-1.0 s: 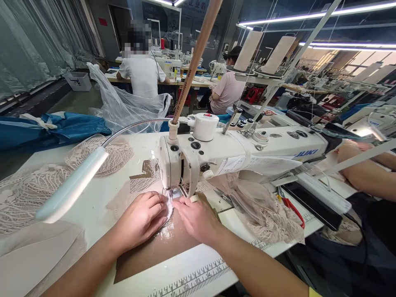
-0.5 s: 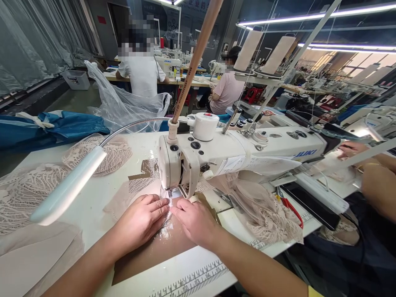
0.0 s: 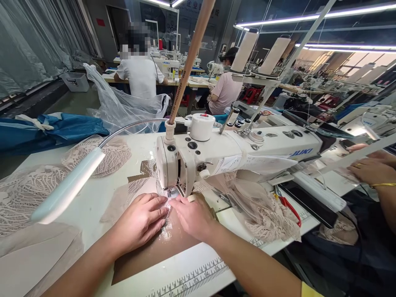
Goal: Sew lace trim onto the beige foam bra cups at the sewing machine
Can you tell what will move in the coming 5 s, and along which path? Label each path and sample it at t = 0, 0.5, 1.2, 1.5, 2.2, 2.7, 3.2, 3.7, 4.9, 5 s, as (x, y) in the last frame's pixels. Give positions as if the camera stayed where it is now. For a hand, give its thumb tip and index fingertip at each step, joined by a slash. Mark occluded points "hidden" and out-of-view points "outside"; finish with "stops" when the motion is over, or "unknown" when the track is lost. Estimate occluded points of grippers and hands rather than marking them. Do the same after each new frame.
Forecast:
beige foam bra cup with lace: (135, 201) (134, 199) (123, 187) (115, 192) (116, 188) stops
beige foam bra cup with lace: (36, 262) (36, 262) (36, 262) (36, 262) (145, 266) (158, 233) (159, 236) (156, 234) (143, 232) (142, 231)
left hand: (164, 218)/(172, 210) (163, 214)/(171, 208) (146, 194)/(155, 186) (131, 197)/(137, 185) (134, 255)/(133, 253) (150, 202)/(153, 203) (163, 221)/(168, 211) (161, 219)/(169, 200) (160, 210)/(167, 206) (161, 211)/(170, 206)
right hand: (179, 208)/(170, 205) (178, 213)/(172, 212) (177, 210)/(168, 208) (178, 210)/(167, 209) (179, 209)/(172, 211) (176, 222)/(178, 229) (175, 217)/(172, 210) (175, 214)/(175, 210) (181, 208)/(172, 207) (181, 206)/(171, 203)

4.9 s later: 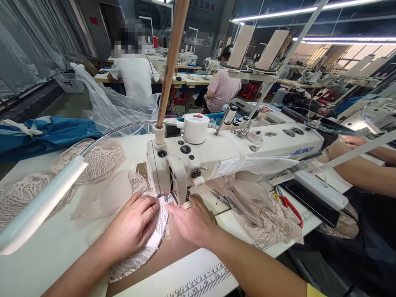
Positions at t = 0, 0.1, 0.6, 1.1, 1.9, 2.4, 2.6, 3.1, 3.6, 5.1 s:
beige foam bra cup with lace: (140, 238) (139, 237) (139, 237) (139, 233) (141, 215) (140, 210) (139, 210) (139, 210) (139, 211) (138, 213)
left hand: (156, 216)/(163, 211) (156, 218)/(166, 212) (160, 222)/(171, 212) (158, 219)/(170, 209) (158, 210)/(165, 203) (157, 220)/(167, 212) (154, 221)/(166, 213) (157, 219)/(167, 210) (158, 223)/(168, 212) (159, 222)/(153, 234)
right hand: (178, 213)/(168, 212) (178, 211)/(168, 208) (176, 214)/(168, 213) (177, 211)/(169, 211) (176, 210)/(168, 210) (176, 214)/(167, 214) (175, 215)/(167, 214) (179, 215)/(168, 211) (179, 222)/(171, 222) (179, 229)/(171, 233)

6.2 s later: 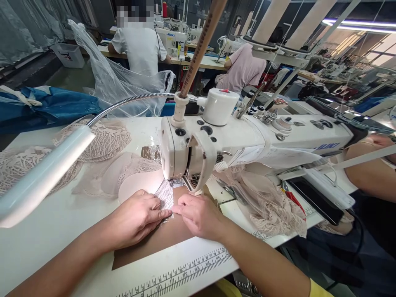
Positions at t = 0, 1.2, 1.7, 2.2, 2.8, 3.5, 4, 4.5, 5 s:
beige foam bra cup with lace: (143, 192) (142, 183) (140, 181) (142, 202) (141, 198) (134, 192) (129, 185) (129, 182) (124, 185)
left hand: (162, 217)/(171, 219) (162, 196)/(171, 194) (159, 193)/(166, 190) (164, 209)/(169, 202) (166, 205)/(174, 196) (164, 200)/(171, 194) (158, 195)/(168, 189) (156, 188)/(161, 182) (149, 195)/(153, 194)
right hand: (184, 212)/(174, 214) (186, 200)/(175, 195) (183, 198)/(172, 191) (188, 197)/(177, 194) (184, 205)/(176, 203) (184, 210)/(175, 206) (181, 205)/(172, 199) (182, 203)/(170, 195) (231, 201)/(222, 196)

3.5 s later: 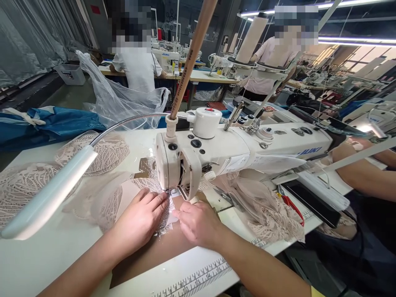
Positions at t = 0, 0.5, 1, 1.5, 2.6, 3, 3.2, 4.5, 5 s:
beige foam bra cup with lace: (133, 204) (126, 197) (129, 195) (121, 213) outside outside outside outside outside
small metal thread snips: (224, 196) (224, 196) (224, 196) (222, 195) (193, 220) (177, 220) (177, 223) (187, 226) (184, 222)
left hand: (162, 211)/(169, 204) (156, 205)/(166, 199) (155, 199)/(160, 192) (148, 206)/(152, 205) (155, 227)/(152, 227) (160, 233)/(158, 246) unknown
right hand: (182, 220)/(174, 217) (180, 215)/(171, 209) (180, 213)/(169, 205) (229, 208)/(220, 204) (193, 223)/(182, 221) (175, 226)/(166, 215) (174, 232)/(166, 223) (177, 238)/(177, 233) (173, 229)/(173, 231)

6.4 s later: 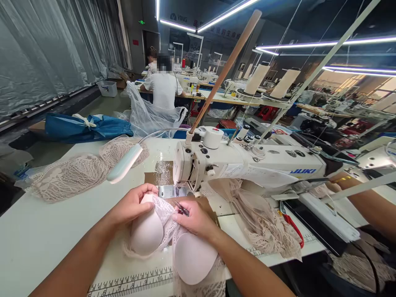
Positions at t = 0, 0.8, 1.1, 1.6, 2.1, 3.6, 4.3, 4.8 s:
beige foam bra cup with lace: (149, 229) (151, 250) (153, 251) (159, 247) (153, 249) (155, 249) (164, 228) (163, 214)
small metal thread snips: (183, 210) (182, 213) (178, 216) (187, 211) (179, 214) (176, 215) (188, 208) (184, 207)
left hand: (155, 205)/(157, 196) (173, 218)/(169, 227) (174, 221)/(159, 228) (152, 236)/(150, 231) (166, 221)/(161, 221) (175, 220)/(157, 225) (156, 200)/(149, 205) (172, 214)/(178, 206)
right hand: (174, 217)/(180, 220) (177, 216)/(171, 210) (174, 220)/(171, 218) (177, 219)/(178, 221) (169, 219)/(170, 221) (172, 220)/(171, 217) (186, 208)/(186, 212) (188, 210)/(180, 207)

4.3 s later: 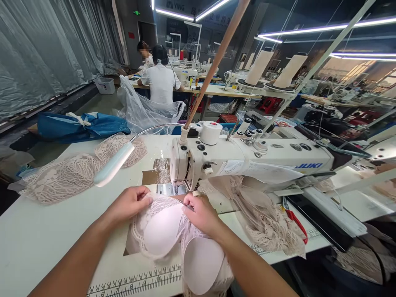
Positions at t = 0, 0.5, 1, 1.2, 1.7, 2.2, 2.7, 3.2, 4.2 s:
beige foam bra cup with lace: (161, 229) (158, 215) (159, 201) (160, 201) (159, 197) (157, 191) (143, 207) (54, 220) hidden
beige foam bra cup with lace: (204, 265) (204, 265) (204, 265) (204, 265) (204, 265) (204, 265) (198, 257) (94, 223) hidden
small metal thread snips: (187, 206) (183, 206) (179, 207) (179, 208) (177, 209) (183, 206) (214, 237) (228, 223) (250, 203)
left hand: (154, 199)/(147, 204) (171, 212)/(177, 204) (165, 203)/(176, 194) (164, 203)/(175, 195) (166, 200)/(176, 195) (161, 196)/(172, 189) (146, 206)/(155, 202) (55, 188)/(53, 193) (139, 216)/(144, 207)
right hand: (185, 207)/(185, 211) (187, 208)/(179, 205) (187, 211)/(180, 205) (187, 211)/(181, 207) (185, 212)/(180, 207) (183, 210)/(181, 206) (212, 241)/(216, 245) (116, 188)/(103, 185) (250, 205)/(248, 206)

